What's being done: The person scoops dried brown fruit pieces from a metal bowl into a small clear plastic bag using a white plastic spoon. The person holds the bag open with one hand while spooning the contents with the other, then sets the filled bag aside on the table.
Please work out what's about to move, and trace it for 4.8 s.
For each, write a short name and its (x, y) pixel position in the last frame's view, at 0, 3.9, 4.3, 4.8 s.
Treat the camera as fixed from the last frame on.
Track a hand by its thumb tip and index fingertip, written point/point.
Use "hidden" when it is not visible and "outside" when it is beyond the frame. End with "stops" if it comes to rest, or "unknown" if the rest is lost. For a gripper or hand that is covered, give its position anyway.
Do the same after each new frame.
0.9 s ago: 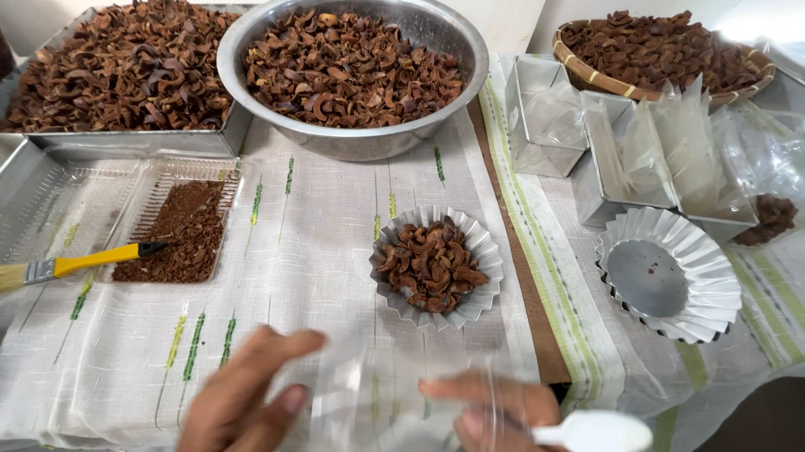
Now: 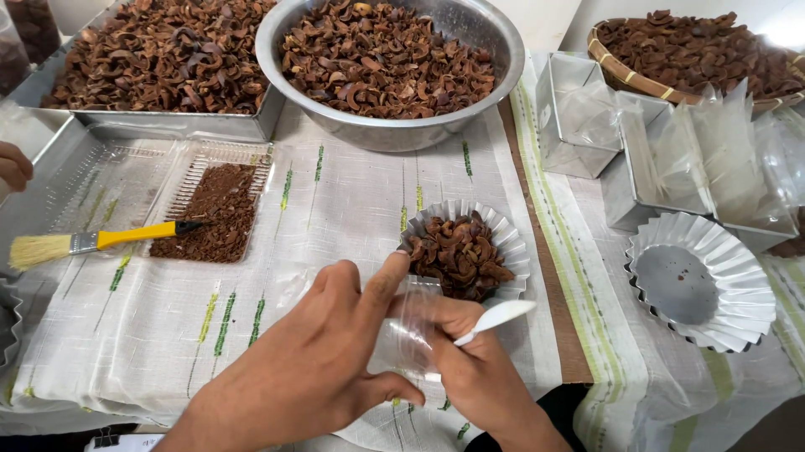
small clear plastic bag: (377, 324) (342, 297) (345, 300) (353, 298)
white plastic spoon: (484, 324) hidden (658, 382) (506, 309)
left hand: (423, 398)/(402, 254) (397, 326)/(355, 254) (399, 343)/(358, 255) (399, 342)/(363, 254)

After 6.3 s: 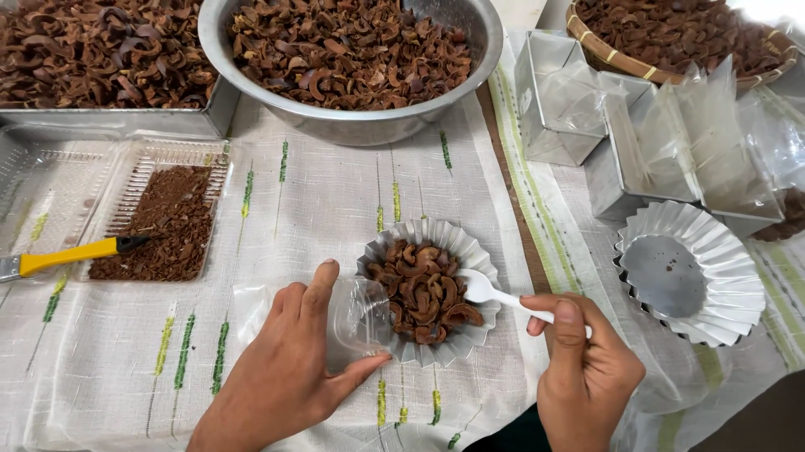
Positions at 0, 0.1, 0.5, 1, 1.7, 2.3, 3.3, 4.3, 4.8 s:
small clear plastic bag: (327, 319) (326, 317) (326, 317) (336, 315) (334, 321) (335, 320) (349, 313) (340, 331) (328, 318)
white plastic spoon: (513, 301) (512, 310) (484, 302) (496, 292) (409, 315) (507, 308) (480, 284) (411, 298) (503, 249)
left hand: (386, 363)/(335, 267) (386, 363)/(335, 267) (387, 363)/(336, 269) (390, 355)/(341, 259) (393, 365)/(343, 270) (395, 355)/(342, 268) (397, 353)/(347, 258) (385, 365)/(319, 287) (377, 350)/(312, 277)
right hand: (556, 304)/(522, 305) (562, 301)/(520, 303) (540, 296)/(497, 296) (557, 290)/(517, 290) (496, 321)/(450, 311) (558, 291)/(519, 305) (557, 283)/(519, 283) (474, 303)/(420, 300) (581, 272)/(542, 257)

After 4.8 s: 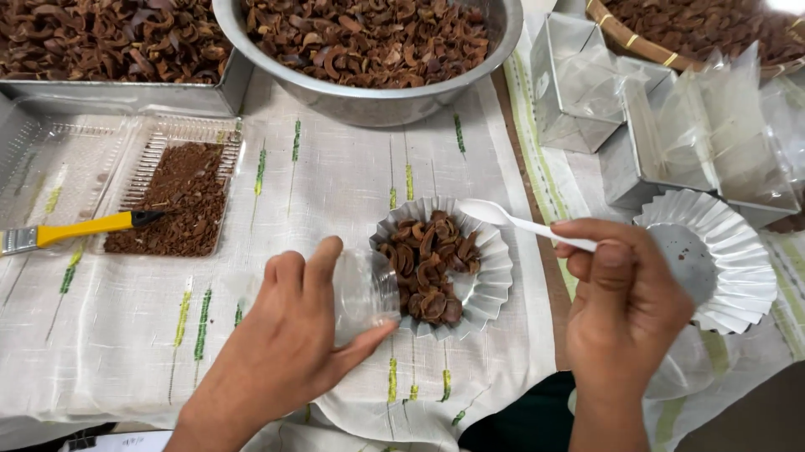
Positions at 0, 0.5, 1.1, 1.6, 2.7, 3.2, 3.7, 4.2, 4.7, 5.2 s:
small clear plastic bag: (346, 291) (354, 285) (351, 287) (369, 311) (362, 300) (356, 293) (363, 292) (358, 300) (359, 301) (374, 296)
white plastic spoon: (526, 226) (512, 254) (484, 262) (422, 318) (509, 247) (492, 305) (496, 292) (459, 271) (381, 322) (525, 272)
left hand: (392, 325)/(331, 250) (401, 332)/(344, 243) (400, 325)/(345, 239) (411, 357)/(354, 261) (401, 353)/(358, 253) (396, 340)/(347, 242) (398, 340)/(350, 250) (394, 346)/(352, 254) (390, 354)/(339, 259) (403, 342)/(358, 261)
right hand: (607, 249)/(564, 235) (574, 252)/(537, 252) (556, 248)/(523, 254) (476, 307)/(432, 283) (547, 203)/(524, 234) (542, 281)/(509, 296) (565, 278)/(531, 284) (550, 251)/(510, 263) (442, 293)/(410, 301) (579, 233)/(545, 254)

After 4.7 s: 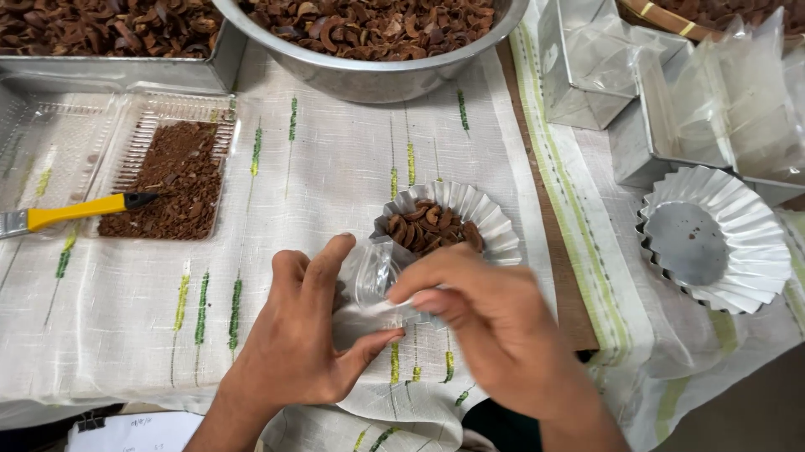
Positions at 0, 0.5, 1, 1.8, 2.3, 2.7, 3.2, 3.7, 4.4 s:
small clear plastic bag: (365, 286) (380, 281) (381, 278) (376, 272) (376, 270) (373, 266) (370, 264) (365, 264) (366, 283)
white plastic spoon: (390, 308) (538, 254) (496, 296) (489, 293) (488, 295) (487, 296) (486, 292) (510, 276) (429, 260)
left hand: (398, 339)/(343, 243) (411, 327)/(363, 245) (413, 324)/(365, 243) (407, 313)/(352, 234) (408, 311)/(350, 234) (407, 303)/(340, 234) (407, 298)/(334, 231) (402, 298)/(331, 231) (403, 322)/(338, 253)
right hand: (453, 277)/(418, 286) (595, 212)/(557, 235) (544, 290)/(513, 288) (555, 290)/(519, 286) (555, 287)/(518, 285) (552, 286)/(516, 284) (550, 285)/(516, 284) (581, 273)/(550, 273) (487, 230)/(451, 236)

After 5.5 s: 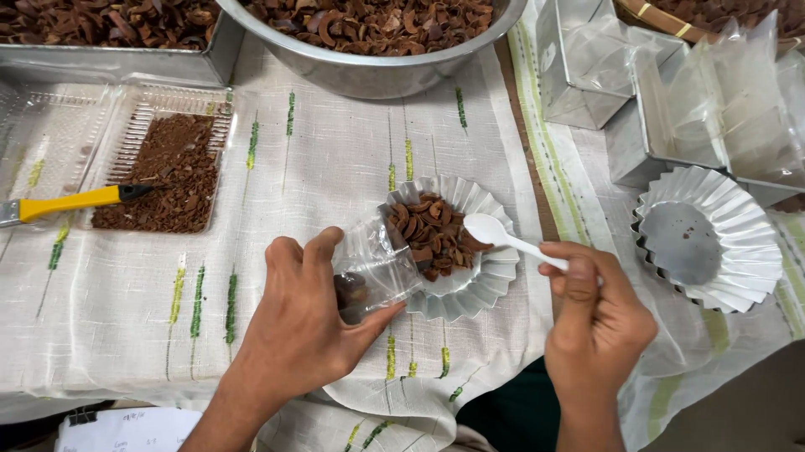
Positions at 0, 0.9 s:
white plastic spoon: (522, 246) (488, 260)
right hand: (574, 258)/(545, 248) (535, 244)/(508, 249)

